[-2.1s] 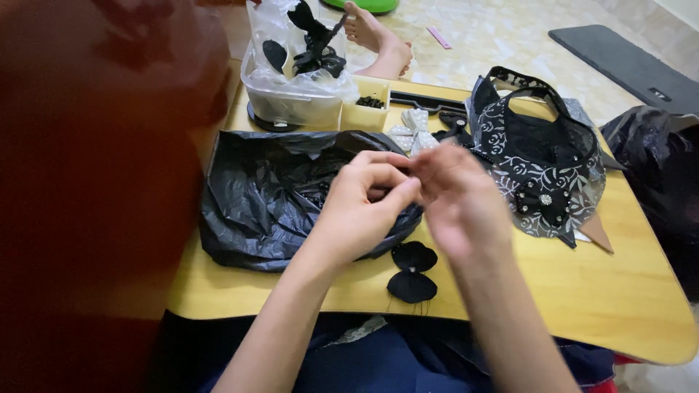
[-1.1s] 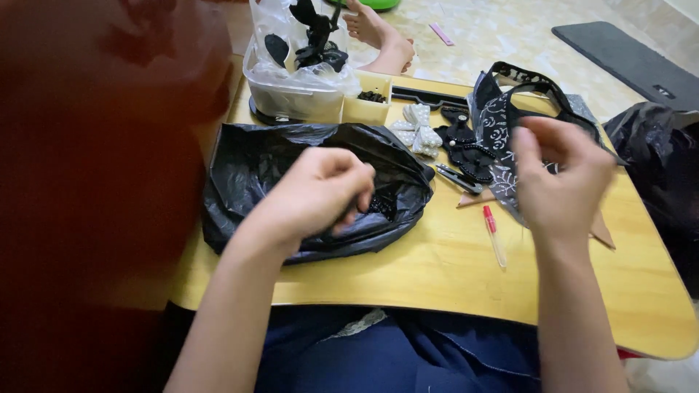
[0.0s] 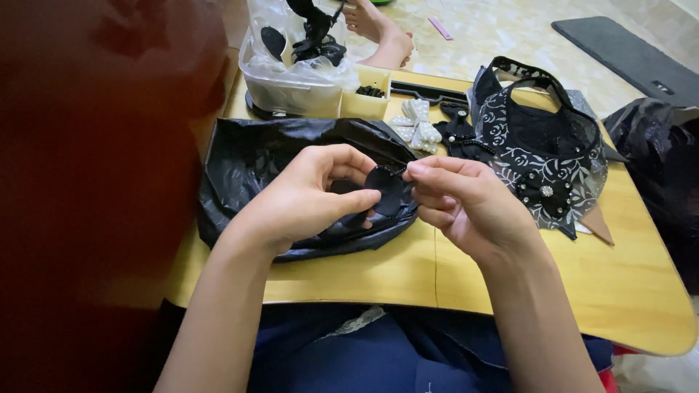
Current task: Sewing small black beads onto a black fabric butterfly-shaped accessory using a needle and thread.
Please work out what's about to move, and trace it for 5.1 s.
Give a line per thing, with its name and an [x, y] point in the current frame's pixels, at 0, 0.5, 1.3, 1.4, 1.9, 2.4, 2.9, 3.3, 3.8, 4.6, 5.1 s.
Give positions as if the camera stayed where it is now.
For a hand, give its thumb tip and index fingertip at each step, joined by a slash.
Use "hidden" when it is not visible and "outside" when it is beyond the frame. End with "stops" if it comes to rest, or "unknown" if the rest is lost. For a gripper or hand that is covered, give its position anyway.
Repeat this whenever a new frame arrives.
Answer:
black fabric butterfly accessory: [374, 196] [382, 194] [395, 182] [392, 176] [396, 158] [396, 140] [404, 142] [395, 142] [398, 141] [411, 144] [416, 138]
sewing needle with black thread: [408, 169] [402, 166] hidden hidden hidden hidden hidden [401, 178] [386, 175] [394, 175] [400, 176]
left hand: [370, 200]/[378, 177] [368, 182]/[377, 168] [381, 158]/[385, 177] [374, 161]/[382, 173] [377, 148]/[382, 152] [376, 171]/[372, 159] [374, 166]/[368, 151] [367, 167]/[366, 155] [368, 164]/[369, 152] [383, 158]/[382, 153] [387, 160]/[389, 156]
right hand: [412, 170]/[404, 173] [405, 169]/[404, 167] [392, 193]/[386, 190] [390, 196]/[387, 193] [407, 176]/[394, 171] [416, 169]/[404, 154] [421, 159]/[425, 160] [409, 188]/[406, 184] [396, 191]/[389, 170] [405, 188]/[399, 174] [410, 192]/[403, 163]

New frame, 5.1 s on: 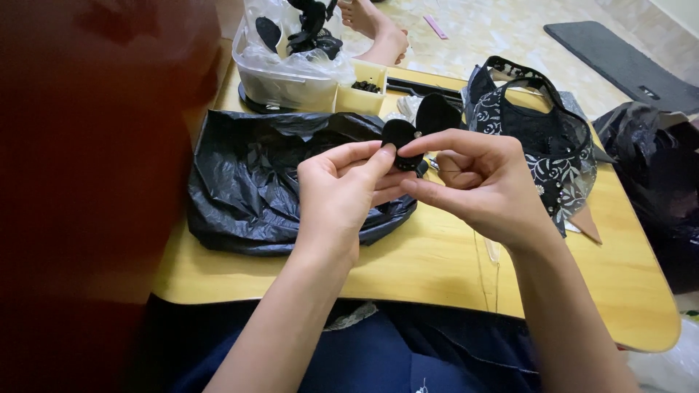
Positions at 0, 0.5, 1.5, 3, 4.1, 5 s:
black fabric butterfly accessory: [418, 131] [419, 134] [417, 136] [271, 111] [319, 236] [315, 266]
sewing needle with black thread: [401, 169] [399, 173] [396, 174] [554, 156] [502, 164] [364, 187]
left hand: [388, 153]/[389, 149] [389, 153]/[389, 148] [386, 153]/[386, 150] [252, 138]/[254, 136] [307, 198]/[307, 200] [343, 205]/[356, 204]
right hand: [410, 185]/[404, 156] [409, 193]/[407, 163] [404, 194]/[403, 161] [572, 154]/[566, 168] [549, 139]/[531, 120] [379, 197]/[371, 188]

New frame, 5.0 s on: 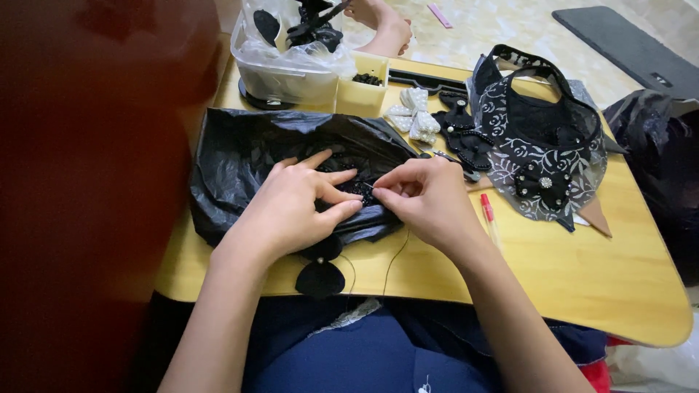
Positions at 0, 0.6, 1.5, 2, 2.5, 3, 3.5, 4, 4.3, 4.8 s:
sewing needle with black thread: [369, 187] [366, 194] [361, 191] [363, 190] [359, 195] [355, 191] [390, 159] [411, 149] [413, 144] [478, 140]
left hand: [348, 206]/[362, 204] [352, 212]/[363, 205] [353, 213]/[362, 204] [351, 216]/[362, 205] [352, 215]/[363, 205] [352, 216]/[361, 204] [340, 189]/[350, 186] [406, 149]/[409, 143] [412, 154]/[413, 146] [400, 206]/[402, 207]
right hand: [384, 197]/[377, 188] [381, 200]/[376, 193] [377, 198]/[362, 192] [376, 198]/[371, 194] [370, 200]/[366, 198] [367, 199]/[353, 194] [399, 167]/[392, 155] [422, 134]/[406, 148] [420, 140]/[401, 145] [495, 138]/[502, 126]

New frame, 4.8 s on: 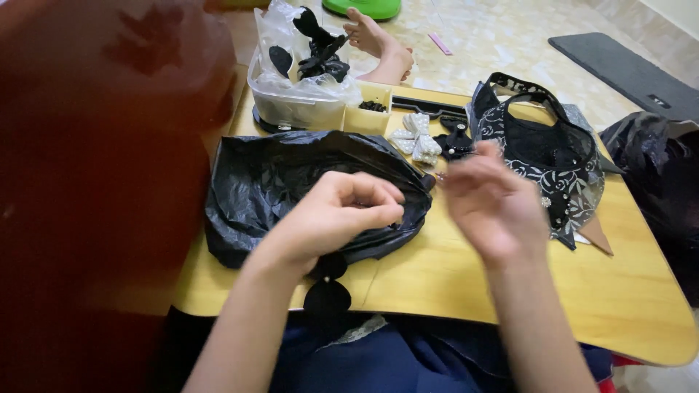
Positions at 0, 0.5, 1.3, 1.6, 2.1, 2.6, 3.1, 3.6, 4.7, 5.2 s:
black fabric butterfly accessory: [328, 284] [317, 224] [338, 247] [337, 245] [358, 223] [386, 206] [392, 212] [400, 220] [398, 208] [402, 213]
sewing needle with black thread: [470, 155] [547, 165] hidden hidden [383, 190] [400, 180] [401, 187] [409, 184] [412, 175] [413, 176]
left hand: [395, 217]/[398, 218] [326, 170]/[342, 188] [361, 211]/[370, 213] [362, 212]/[369, 212] [374, 193]/[369, 180] [398, 230]/[386, 190] [381, 191]/[390, 176] [393, 196]/[403, 179] [396, 179]/[406, 169] [389, 162]/[405, 173]
right hand: [485, 153]/[491, 142] [558, 165]/[552, 163] [376, 193]/[359, 198] [361, 202]/[357, 218] [387, 195]/[385, 192] [405, 183]/[400, 181] [410, 191]/[402, 186] [410, 189]/[414, 175] [415, 182]/[420, 173] [417, 184]/[422, 175]

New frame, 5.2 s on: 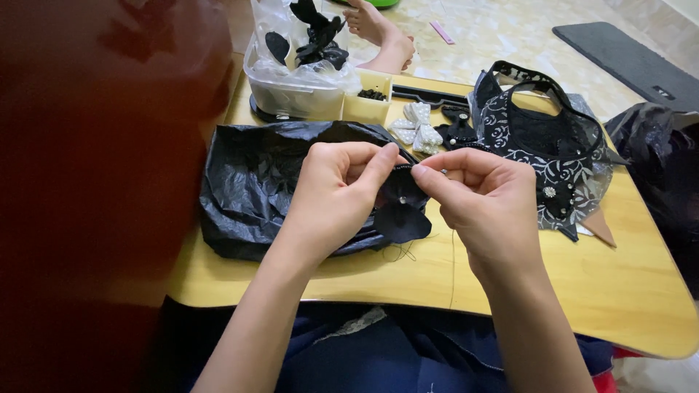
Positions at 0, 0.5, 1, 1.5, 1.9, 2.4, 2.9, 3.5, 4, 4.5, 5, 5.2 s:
black fabric butterfly accessory: [402, 204] [402, 210] [399, 212] [393, 208] [360, 201] [288, 167] [294, 167] [375, 181] stops
sewing needle with black thread: [413, 166] [413, 172] [411, 174] [408, 172] [429, 167] [561, 155] [583, 137] [391, 147] [387, 154] stops
left hand: [389, 152]/[405, 163] [392, 177]/[405, 171] [398, 182]/[406, 175] [393, 176]/[402, 169] [360, 168]/[365, 161] [269, 146]/[268, 142] [275, 144]/[273, 137] [366, 151]/[369, 149] [372, 152]/[374, 151] stops
right hand: [418, 174]/[422, 165] [414, 179]/[422, 170] [415, 181]/[421, 174] [416, 180]/[418, 171] [437, 168]/[430, 185] [575, 151]/[571, 159] [605, 142]/[595, 143] [405, 162]/[396, 161] [399, 169]/[393, 175] [399, 170]/[393, 176] [392, 170]/[387, 178] [387, 170]/[382, 178]

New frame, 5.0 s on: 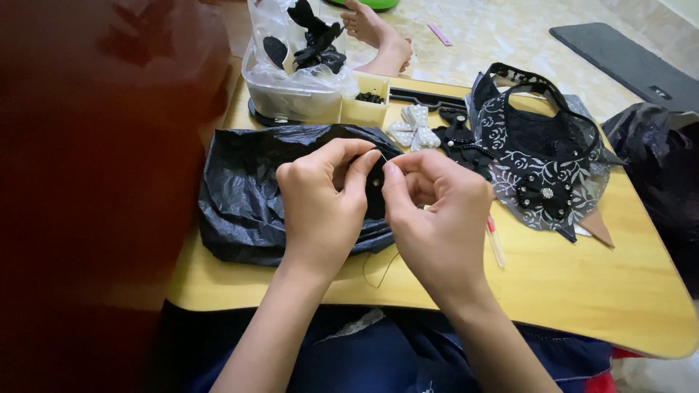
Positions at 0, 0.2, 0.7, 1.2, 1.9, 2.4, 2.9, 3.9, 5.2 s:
black fabric butterfly accessory: [376, 187] [374, 189] [372, 195] [388, 199] [377, 201] [362, 194] [375, 199] [363, 196] [368, 208]
sewing needle with black thread: [383, 157] [382, 160] [380, 165] [394, 154] [477, 142] [394, 189] [437, 166] [469, 147] [421, 161]
left hand: [369, 158]/[371, 153] [369, 162]/[370, 155] [365, 160]/[369, 158] [388, 175]/[393, 164] [377, 176]/[384, 179] [359, 166]/[367, 165] [376, 171]/[386, 171] [368, 162]/[377, 164] [367, 176]/[382, 176]
right hand: [390, 174]/[385, 181] [385, 174]/[380, 182] [378, 185]/[375, 170] [405, 156]/[393, 155] [501, 125]/[487, 140] [400, 190]/[396, 188] [456, 159]/[444, 163] [485, 144]/[471, 142] [431, 162]/[423, 160]

